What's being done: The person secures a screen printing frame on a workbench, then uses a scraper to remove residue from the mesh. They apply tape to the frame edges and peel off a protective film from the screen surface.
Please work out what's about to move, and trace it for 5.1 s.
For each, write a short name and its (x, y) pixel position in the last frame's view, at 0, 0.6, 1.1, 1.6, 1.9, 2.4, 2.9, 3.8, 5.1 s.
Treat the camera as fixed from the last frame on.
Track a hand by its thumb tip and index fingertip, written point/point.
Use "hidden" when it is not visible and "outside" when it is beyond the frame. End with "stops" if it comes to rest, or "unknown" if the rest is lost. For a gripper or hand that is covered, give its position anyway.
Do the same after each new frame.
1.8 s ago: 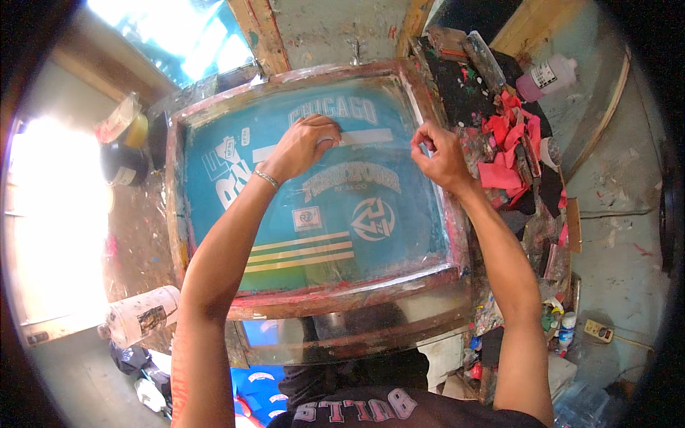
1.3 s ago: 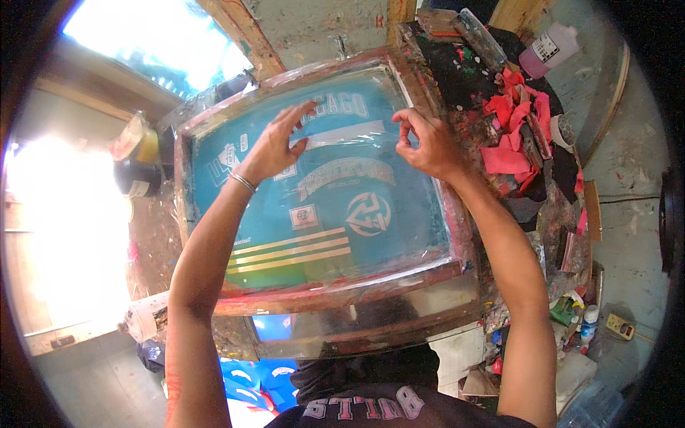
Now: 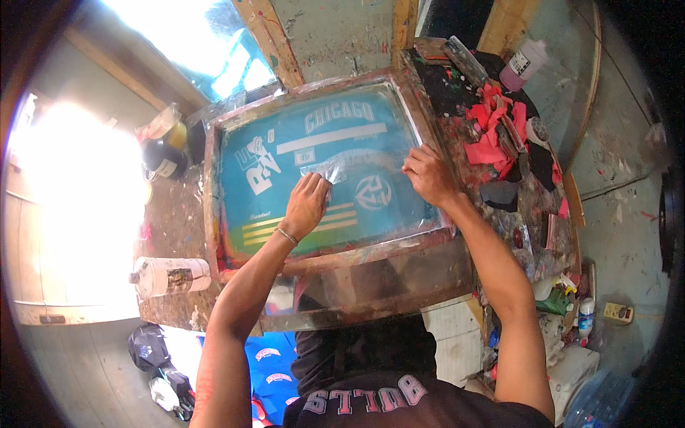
strip of clear tape: (359, 167) (370, 166) (358, 157) (356, 151) (359, 151) (358, 160) (348, 163) stops
roll of clear packing tape: hidden hidden hidden hidden hidden hidden (511, 265) (448, 345) (468, 408)
left hand: (323, 196)/(328, 188) (319, 183)/(327, 170) (307, 158)/(309, 149) (308, 154)/(310, 150) (321, 167)/(322, 156) (311, 166)/(308, 162) (286, 200)/(283, 182) (444, 349)/(447, 332) outside
right hand: (405, 171)/(409, 170) (414, 154)/(417, 150) (411, 146)/(412, 141) (405, 139)/(403, 130) (404, 153)/(401, 145) (411, 145)/(412, 142) (496, 185)/(501, 169) (452, 345)/(449, 340) outside

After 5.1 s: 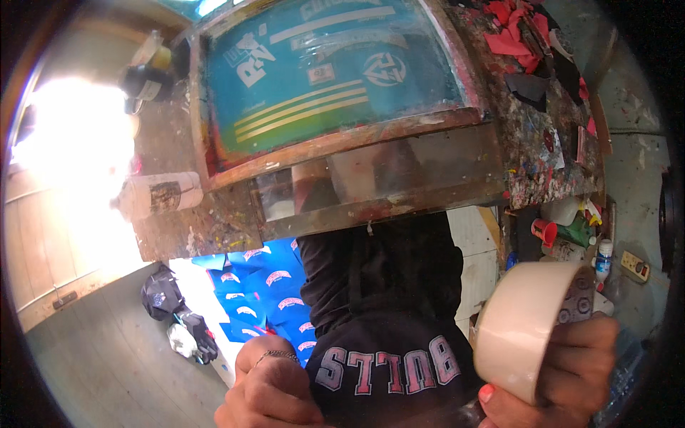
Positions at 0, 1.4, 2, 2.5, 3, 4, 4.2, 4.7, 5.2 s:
wooden screen printing frame with blue mesh: (326, 62) (326, 62) (317, 8) outside outside outside outside outside outside
roll of clear packing tape: (535, 326) (554, 180) stops
strip of clear tape: hidden (388, 179) (496, 156) hidden hidden hidden hidden hidden hidden
left hand: outside (330, 176)/(318, 147) (238, 72)/(228, 41) unknown
right hand: (485, 420)/(489, 390) (423, 189)/(424, 182) (507, 150)/(514, 145) unknown

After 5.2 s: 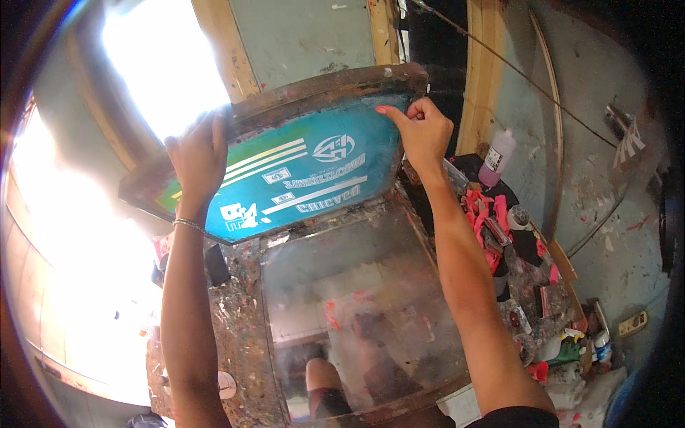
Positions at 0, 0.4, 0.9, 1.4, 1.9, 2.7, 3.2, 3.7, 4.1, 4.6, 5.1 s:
wooden screen printing frame with blue mesh: (298, 167) (296, 167) (297, 168) (289, 167) (303, 224) (308, 246) (311, 228) (314, 218) (292, 243) (293, 243) (312, 226)
translucent plastic sheet: (392, 342) (392, 342) (392, 342) (392, 342) (392, 342) (394, 333) (443, 305) (455, 301) (452, 308) stops
black cloth scrap: (501, 288) (501, 288) (501, 288) (501, 288) (501, 288) (501, 288) (501, 288) (495, 282) (494, 292) (364, 303) (384, 282)
left hand: (220, 117)/(223, 114) (223, 117)/(226, 113) (222, 122)/(224, 115) (223, 126)/(226, 117) (212, 184)/(211, 155) (264, 237)/(239, 205) (257, 203)/(231, 182) (254, 199)/(234, 167) (254, 205)/(231, 183) (255, 211)/(224, 183) (260, 209)/(236, 174)
right hand: (380, 111)/(407, 122) (377, 114)/(401, 130) (363, 138)/(390, 146) (354, 129)/(386, 133) (395, 315)/(404, 292) (347, 398)/(347, 381) (480, 321)/(482, 315) (504, 274)/(504, 267) (505, 285)/(506, 251) (358, 325)/(377, 295) (364, 306)/(383, 280)

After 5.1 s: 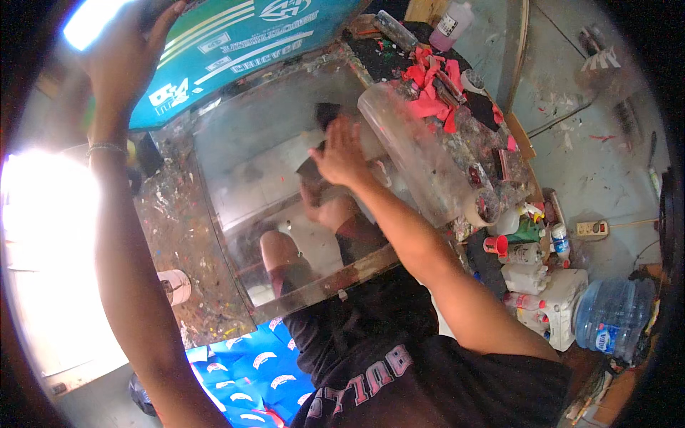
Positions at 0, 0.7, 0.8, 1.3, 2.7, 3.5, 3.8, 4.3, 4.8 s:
wooden screen printing frame with blue mesh: (236, 41) (248, 40) (231, 44) (239, 41) (239, 36) (240, 51) (275, 140) (279, 154) (280, 149)
roll of clear packing tape: (482, 207) (482, 207) (482, 207) (482, 207) hidden (401, 179) (413, 188) (431, 194) (425, 198)
translucent plastic sheet: (415, 155) (397, 176) (388, 176) (392, 172) (378, 173) (381, 199) stops
black cloth scrap: (325, 128) (385, 128) (380, 127) (388, 119) (376, 138) (419, 166) (442, 188) (466, 212) (460, 214)
left hand: (178, 17)/outside (175, 22)/outside (164, 27)/(149, 2) (166, 20)/outside (171, 18)/outside (178, 43)/(158, 17) (242, 209)/(242, 158) (265, 231)/(289, 186) (255, 219)/(275, 171)
right hand: (306, 162)/(324, 131) (387, 144)/(385, 128) (386, 148)/(388, 127) (390, 145)/(386, 127) (393, 152)/(384, 142) (415, 173)/(416, 159) (433, 189)/(438, 182) (452, 207)/(458, 204) (443, 211)/(451, 206)

